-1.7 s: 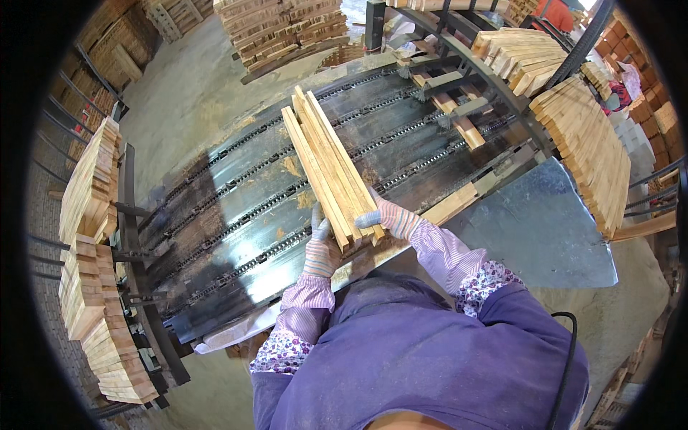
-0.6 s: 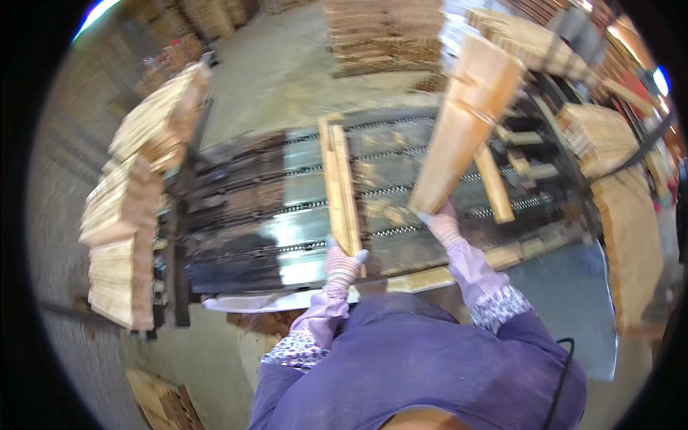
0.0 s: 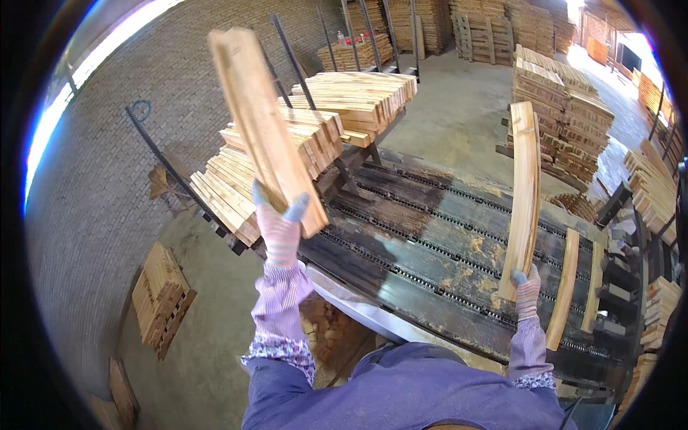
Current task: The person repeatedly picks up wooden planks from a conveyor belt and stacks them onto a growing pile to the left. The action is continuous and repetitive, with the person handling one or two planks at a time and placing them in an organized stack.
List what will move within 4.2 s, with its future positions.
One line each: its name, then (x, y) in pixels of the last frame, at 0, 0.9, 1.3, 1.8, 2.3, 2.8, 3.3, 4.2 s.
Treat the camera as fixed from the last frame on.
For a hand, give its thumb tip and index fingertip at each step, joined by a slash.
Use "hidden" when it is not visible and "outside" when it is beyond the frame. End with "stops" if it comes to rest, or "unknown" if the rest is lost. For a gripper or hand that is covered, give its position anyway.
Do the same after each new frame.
bundle of wooden planks: (267, 131) (297, 129) (297, 129) (297, 129) (297, 129) (297, 129) (297, 129) hidden
bundle of wooden planks: (522, 199) (468, 99) (356, 36) (381, 32) (341, 66) (335, 86) (359, 16) (379, 53)
reddish wooden plank: (563, 288) (563, 288) (563, 288) (563, 288) (563, 288) (563, 288) (563, 288) (466, 223)
left hand: (308, 197)/(265, 175) (384, 189)/(360, 158) (436, 182)/(421, 151) (395, 94)/(349, 101) (412, 96)/(391, 96) (428, 147)/(404, 123) (421, 147)/(379, 121) (447, 309)/(442, 272)
right hand: (516, 271)/(520, 264) (497, 194)/(511, 163) (408, 74)/(404, 39) (435, 62)/(424, 30) (378, 75)/(364, 51) (372, 84)/(354, 76) (398, 32)/(391, 19) (518, 286)/(531, 264)

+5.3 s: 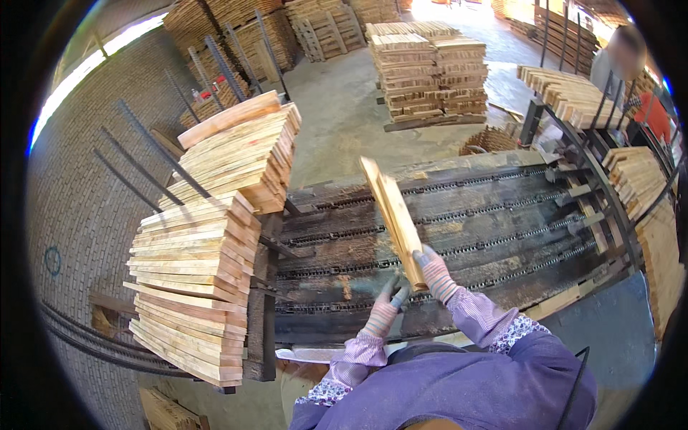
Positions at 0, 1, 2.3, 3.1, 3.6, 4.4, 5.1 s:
reddish wooden plank: (389, 226) (227, 116) hidden hidden hidden hidden hidden
short wooden plank: (403, 224) (234, 111) hidden hidden hidden hidden hidden
pale wooden plank: hidden hidden (537, 212) (539, 227) (534, 225) (550, 220) (669, 240)
pale wooden plank: hidden hidden (565, 211) (565, 211) (562, 208) (543, 222) (569, 255)
left hand: (408, 291)/(400, 279) (383, 325)/(380, 322) (378, 320)/(374, 320) (508, 282)/(508, 289) (531, 278)/(525, 269) (549, 270)/(530, 256) (537, 288)/(475, 372)
right hand: (414, 250)/(411, 245) (274, 110)/(275, 82) (459, 239)/(466, 227) (528, 276)/(519, 274) (567, 264)/(580, 244) (553, 284)/(541, 268) (565, 254)/(551, 244)

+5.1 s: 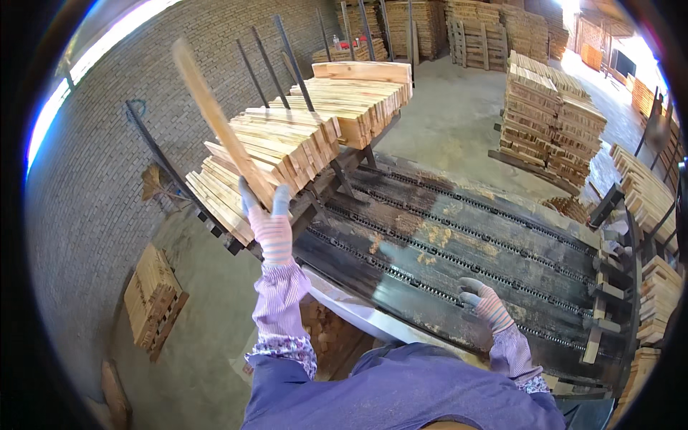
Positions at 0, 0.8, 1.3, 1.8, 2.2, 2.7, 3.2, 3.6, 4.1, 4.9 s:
pale wooden plank: (220, 124) (244, 153) hidden hidden hidden hidden hidden hidden hidden hidden
pale wooden plank: (225, 126) (247, 149) hidden hidden hidden hidden hidden hidden hidden hidden
pale wooden plank: hidden (566, 276) (566, 276) (566, 276) (569, 272) (589, 278) (598, 303) (605, 300) (617, 311) (637, 318)
pale wooden plank: hidden hidden hidden (617, 309) (617, 309) (617, 309) (617, 309) (609, 297) (600, 309) (615, 317)
left hand: (283, 186)/(240, 177) (341, 180)/(339, 160) (356, 168)/(374, 166) (412, 307)/(425, 300) (435, 322)/(446, 313) (506, 315)/(504, 321) (517, 339)/(518, 329) (532, 335)/(528, 326) (560, 320)/(549, 328) (577, 338)/(568, 343)
right hand: (461, 295)/(460, 280) (430, 274)/(432, 259) (435, 282)/(444, 269) (442, 306)/(454, 291) (533, 324)/(557, 321) (532, 314)/(527, 309) (577, 332)/(590, 326) (573, 331)/(570, 327) (548, 344)/(549, 338) (568, 345)/(559, 343)

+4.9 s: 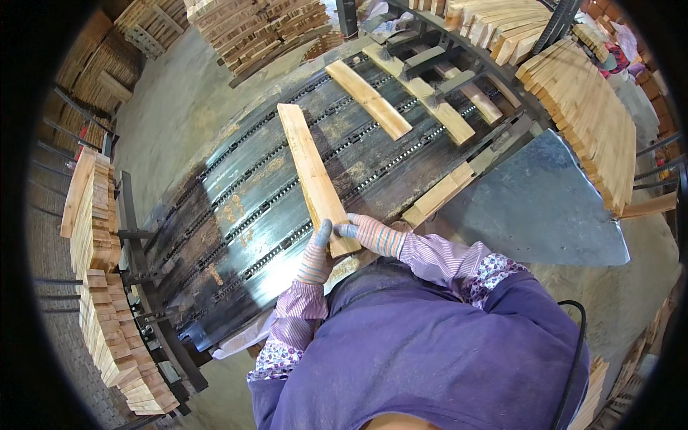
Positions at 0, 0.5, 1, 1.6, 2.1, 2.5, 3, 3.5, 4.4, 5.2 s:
pale wooden plank: (312, 177) (353, 145) (380, 132) (428, 82) (416, 91) (424, 91) (362, 99) hidden (140, 429) hidden
pale wooden plank: (315, 181) (363, 144) (365, 115) (421, 62) (430, 83) (442, 79) (369, 91) (103, 399) (128, 413) hidden
short wooden plank: (368, 99) (369, 87) (397, 67) (436, 77) (417, 106) (427, 82) (376, 16) (374, 36) outside (95, 94)
pale wooden plank: (419, 94) (419, 94) (419, 94) (415, 81) (396, 106) (404, 104) (330, 124) (107, 390) (128, 391) hidden
left hand: (324, 223)/(340, 219) (344, 209)/(363, 208) (358, 213)/(369, 208) (413, 160)/(408, 160) (410, 148)/(404, 149) (415, 148)/(410, 151) (405, 208)/(361, 210) (235, 373)/(196, 391) (203, 299)/(146, 358) (232, 328)/(162, 374)
right hand: (334, 229)/(333, 227) (364, 142)/(372, 119) (424, 120)/(414, 112) (451, 122)/(435, 114) (433, 168)/(417, 145) (455, 129)/(432, 111) (409, 36)/(400, 27) (415, 61)/(398, 51) (355, 20)/outside (136, 52)/(127, 55)

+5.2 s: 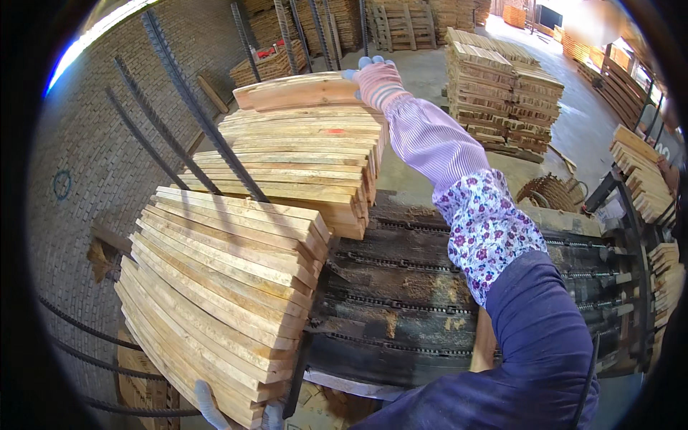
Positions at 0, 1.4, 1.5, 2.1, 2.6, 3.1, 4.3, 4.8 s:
curved wooden plank: (484, 339) (449, 316) (458, 313) (496, 334) outside outside outside outside
yellowish wooden plank: hidden (519, 330) (526, 333) (542, 332) (544, 315) (575, 309) (594, 116) (291, 48)
left hand: (275, 401)/(205, 380) (429, 376)/(443, 341) (436, 381)/(450, 344) (485, 383)/(492, 360) outside outside outside outside
right hand: (361, 85)/(351, 75) (492, 365)/(489, 339) (498, 366)/(493, 340) (519, 372)/(515, 344) (536, 348)/(525, 323) (555, 348)/(547, 323) (554, 223)/(541, 179) (402, 68)/(388, 43)

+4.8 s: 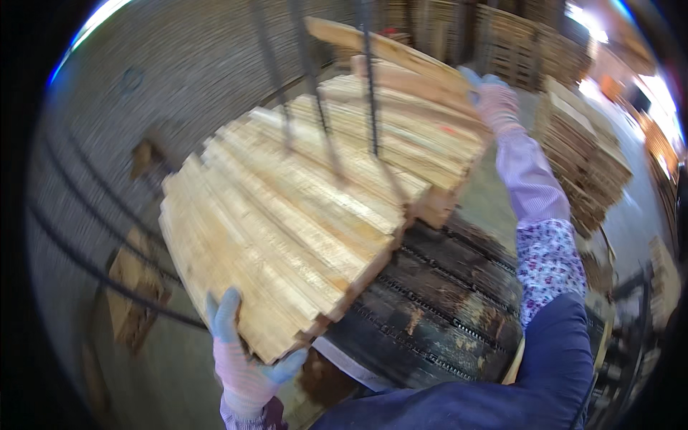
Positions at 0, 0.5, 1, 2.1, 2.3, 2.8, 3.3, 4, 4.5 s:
yellowish wooden plank: (392, 52) (372, 115) (372, 115) hidden hidden hidden hidden hidden hidden
long pale wooden plank: hidden (228, 277) (206, 280) (593, 328) (567, 387) (563, 362) (578, 378) (602, 410) (545, 350)
reddish wooden plank: (568, 387) (568, 387) (568, 387) (473, 332) (464, 311) (490, 311) (497, 314) (542, 326) (547, 352)
pale wooden plank: (583, 397) (583, 397) (583, 397) (583, 397) (583, 397) (507, 320) (525, 340) (556, 339) (569, 371)
knotty wooden plank: hidden hidden hidden (578, 404) (578, 404) (578, 404) (578, 404) (589, 363) (598, 396)
pale wooden plank: hidden hidden hidden (595, 393) (595, 393) (595, 393) (595, 393) (595, 393) (582, 364)
left hand: (308, 351)/(231, 294) (253, 333)/(230, 288) (236, 277)/(203, 237) (433, 386)/(429, 357) (422, 370)/(419, 337) (454, 361)/(456, 330) (461, 346)/(456, 315) (515, 382)/(522, 347) (524, 374)/(521, 363)
right hand: (470, 96)/(466, 73) (324, 299)/(280, 242) (308, 334)/(253, 300) (570, 400)/(581, 369) (537, 421)/(542, 399) (514, 417)/(541, 400) (530, 427)/(552, 408) outside/(580, 421) (540, 401)/(563, 384)

